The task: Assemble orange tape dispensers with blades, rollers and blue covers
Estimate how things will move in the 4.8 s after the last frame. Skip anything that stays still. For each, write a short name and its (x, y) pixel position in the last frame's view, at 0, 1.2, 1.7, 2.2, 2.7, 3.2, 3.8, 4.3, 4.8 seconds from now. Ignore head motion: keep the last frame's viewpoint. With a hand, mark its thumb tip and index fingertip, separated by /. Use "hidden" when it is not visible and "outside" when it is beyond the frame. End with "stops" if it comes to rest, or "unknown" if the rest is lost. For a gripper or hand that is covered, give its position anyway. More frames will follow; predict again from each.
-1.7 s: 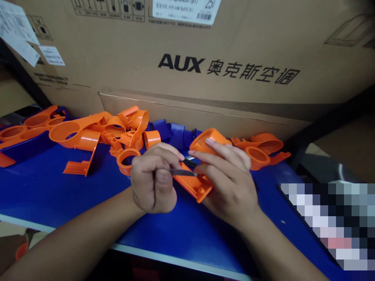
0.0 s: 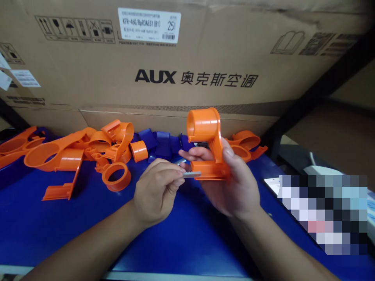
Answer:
orange tape dispenser frame: (212, 147) (223, 145) (218, 148) (214, 148) (211, 150) (207, 153) (210, 153) (205, 155) (205, 156)
serrated metal blade: (190, 174) hidden (175, 164) (178, 165) (190, 175) (195, 181) (197, 184) (204, 184) (203, 182)
left hand: (182, 179)/(184, 177) (183, 182)/(198, 171) (178, 166)/(172, 155) (179, 165)/(171, 156) (184, 174)/(188, 173) (187, 180)/(196, 183) (184, 181)/(197, 186) (197, 192)/(203, 187) (192, 185)/(202, 180)
right hand: (220, 146)/(207, 136) (228, 153)/(218, 136) (219, 149)/(215, 134) (216, 150)/(210, 137) (217, 148)/(208, 139) (215, 150)/(206, 145) (215, 152)/(207, 144) (213, 152)/(204, 146) (213, 153)/(204, 147)

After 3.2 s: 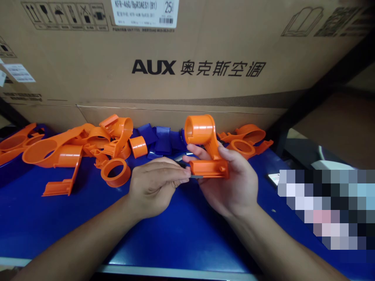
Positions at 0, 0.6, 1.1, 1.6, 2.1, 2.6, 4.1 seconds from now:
orange tape dispenser frame: (208, 148) (211, 148) (206, 149) (206, 150) (219, 145) (227, 142) (236, 141)
serrated metal blade: (195, 177) (196, 180) (205, 180) (204, 178) (197, 172) (195, 174) (197, 177)
left hand: (186, 176)/(195, 179) (184, 177)/(196, 182) (197, 188)/(203, 183) (191, 181)/(202, 176) (181, 172)/(193, 172) (177, 170)/(189, 174) (179, 175)/(192, 180)
right hand: (217, 144)/(207, 139) (216, 146)/(208, 138) (215, 147)/(205, 140) (214, 148)/(205, 142) (232, 143)/(219, 136) (245, 146)/(227, 132) (256, 151)/(237, 132)

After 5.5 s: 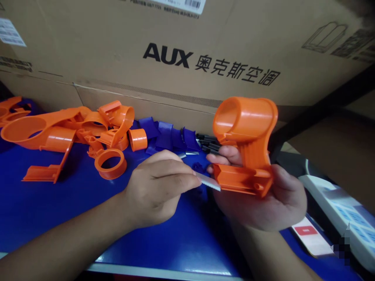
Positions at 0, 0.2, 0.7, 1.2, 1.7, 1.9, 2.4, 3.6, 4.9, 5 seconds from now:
orange tape dispenser frame: (249, 147) (252, 148) (232, 152) (230, 153) (234, 153) (227, 151) (228, 150) (212, 154) (224, 153) (224, 153)
serrated metal blade: (207, 182) (206, 182) (205, 177) (204, 179) (203, 180) (202, 175) (194, 164) (193, 173) (197, 177) (197, 178)
left hand: (188, 177)/(203, 186) (186, 175)/(201, 184) (188, 172)/(199, 177) (186, 172)/(196, 176) (182, 174)/(195, 179) (182, 171)/(194, 172) (187, 161)/(191, 160) (195, 173)/(198, 172) (185, 173)/(198, 171) (186, 174)/(199, 172)
right hand: (276, 157)/(253, 142) (277, 157)/(251, 140) (252, 153)/(231, 140) (250, 154)/(235, 150) (254, 155)/(238, 152) (245, 150)/(232, 150) (247, 149)/(233, 148) (230, 154)/(215, 148) (245, 157)/(230, 146) (245, 156)/(231, 148)

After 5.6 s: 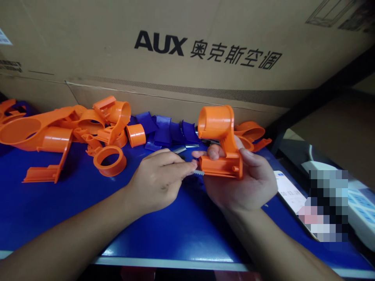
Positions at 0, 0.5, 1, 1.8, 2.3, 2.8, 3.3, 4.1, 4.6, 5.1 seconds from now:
orange tape dispenser frame: (225, 143) (229, 142) (226, 141) (291, 122) (287, 122) (264, 125) (209, 143) (198, 146) (183, 145) (206, 131)
serrated metal blade: (197, 172) (207, 175) (210, 172) (268, 148) (263, 142) (247, 151) (208, 180) (203, 185) (203, 173) (203, 163)
black roller: hidden hidden hidden hidden hidden (194, 116) (183, 164) (202, 177) (173, 174) (202, 157)
left hand: (185, 167)/(197, 169) (199, 178)/(206, 165) (212, 203)/(214, 166) (189, 164)/(194, 146) (217, 145)/(212, 144) (193, 123)/(193, 116) (177, 166)/(186, 152) (193, 181)/(203, 172) (182, 173)/(186, 165) (174, 161)/(174, 140)
right hand: (245, 146)/(230, 135) (247, 147)/(232, 136) (237, 150)/(234, 135) (311, 129)/(303, 120) (302, 127)/(301, 120) (283, 130)/(274, 119) (223, 148)/(214, 134) (210, 153)/(203, 141) (177, 169)/(181, 148) (201, 150)/(204, 132)

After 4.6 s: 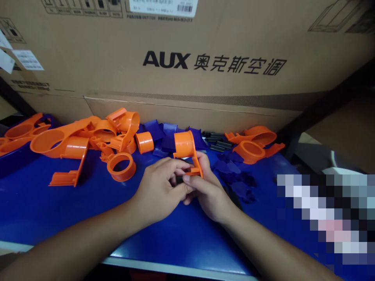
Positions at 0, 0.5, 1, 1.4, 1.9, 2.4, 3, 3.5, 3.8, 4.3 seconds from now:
orange tape dispenser frame: (189, 152) (212, 139) (240, 124) (238, 119) (203, 133) (199, 135) (201, 135) (205, 133) (206, 131) (209, 130)
serrated metal blade: (210, 180) (209, 170) (228, 148) (229, 152) (197, 167) (194, 169) (194, 170) (193, 169) (194, 170) (195, 175)
black roller: (180, 180) (208, 164) (232, 144) (232, 146) (197, 160) (194, 163) (195, 163) (194, 163) (197, 164) (198, 167)
small blue side cover: hidden hidden hidden hidden (177, 147) (176, 151) (174, 156) (182, 158) (184, 158) (188, 166)
left hand: (189, 180)/(192, 172) (181, 168)/(181, 148) (214, 172)/(207, 166) (211, 162)/(211, 158) (182, 150)/(177, 144) (178, 157)/(176, 144) (176, 160)/(179, 141) (184, 166)/(178, 143) (189, 162)/(189, 148) (188, 160)/(190, 149)
right hand: (184, 175)/(187, 155) (207, 158)/(209, 139) (229, 139)/(239, 129) (237, 143)/(234, 125) (200, 154)/(199, 137) (197, 156)/(196, 140) (197, 156)/(197, 141) (199, 156)/(200, 138) (199, 156)/(200, 138) (201, 159)/(201, 141)

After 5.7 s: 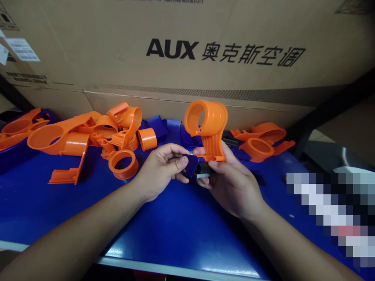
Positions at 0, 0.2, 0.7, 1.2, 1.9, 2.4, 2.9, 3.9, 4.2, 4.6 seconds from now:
orange tape dispenser frame: (209, 131) (209, 131) (209, 130) (203, 136) (197, 140) (196, 140) (199, 138) (196, 143) (204, 149) (205, 149)
serrated metal blade: (203, 176) (204, 176) (203, 177) (198, 181) (201, 185) (204, 185) (205, 175) (205, 171) (217, 190) (220, 192)
black roller: (204, 169) (205, 169) (206, 170) (200, 174) (203, 178) (206, 178) (206, 169) (205, 163) (218, 180) (220, 182)
small blue side cover: (190, 165) (193, 166) (194, 167) (193, 170) (196, 175) (198, 175) (196, 169) (188, 164) (199, 178) (199, 182)
left hand: (195, 158)/(187, 155) (196, 158)/(188, 156) (197, 161)/(192, 154) (202, 172)/(193, 161) (203, 177)/(198, 164) (202, 179)/(202, 163) (202, 183)/(207, 152) (206, 179)/(201, 139) (220, 203)/(218, 141) (219, 204)/(219, 141)
right hand: (207, 159)/(204, 144) (207, 160)/(204, 144) (207, 161)/(204, 143) (201, 170)/(200, 143) (200, 170)/(197, 150) (202, 169)/(198, 145) (206, 161)/(200, 147) (195, 175)/(213, 128) (198, 182)/(202, 163) (199, 184)/(202, 159)

